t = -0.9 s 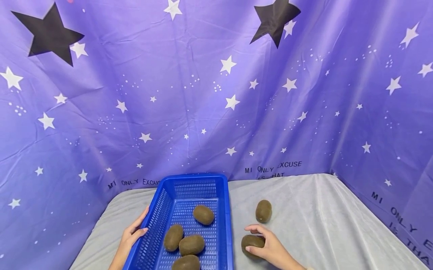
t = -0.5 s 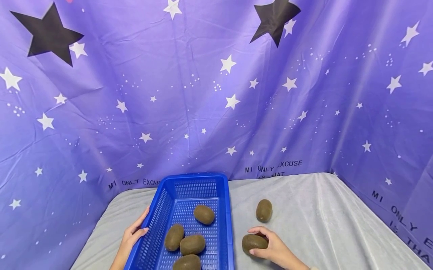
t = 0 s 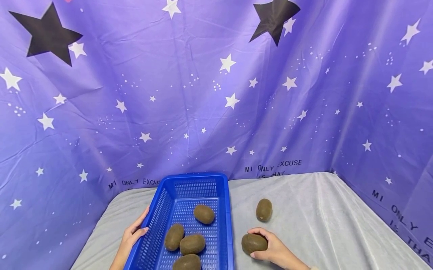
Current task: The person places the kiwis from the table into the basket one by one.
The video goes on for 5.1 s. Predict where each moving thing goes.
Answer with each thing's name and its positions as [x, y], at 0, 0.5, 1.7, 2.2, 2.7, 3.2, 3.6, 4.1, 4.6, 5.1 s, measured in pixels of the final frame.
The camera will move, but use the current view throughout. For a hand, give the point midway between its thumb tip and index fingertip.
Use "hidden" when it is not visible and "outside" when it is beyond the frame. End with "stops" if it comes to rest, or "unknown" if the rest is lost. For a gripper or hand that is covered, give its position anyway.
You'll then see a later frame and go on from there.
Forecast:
brown kiwi: [254, 245] [254, 244] [245, 214] [229, 210] [216, 213] [214, 217] [213, 228] stops
right hand: [253, 245] [253, 244] [242, 213] [227, 209] [213, 212] [211, 217] [214, 217] [235, 209] [252, 207] [262, 205]

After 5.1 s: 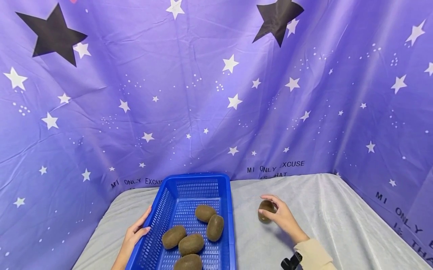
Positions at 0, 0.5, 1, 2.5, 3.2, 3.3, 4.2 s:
brown kiwi: [267, 211] [266, 210] [266, 210] [254, 204] [237, 204] [234, 206] [220, 223]
right hand: [264, 205] [266, 208] [266, 209] [255, 203] [239, 202] [236, 204] [219, 223]

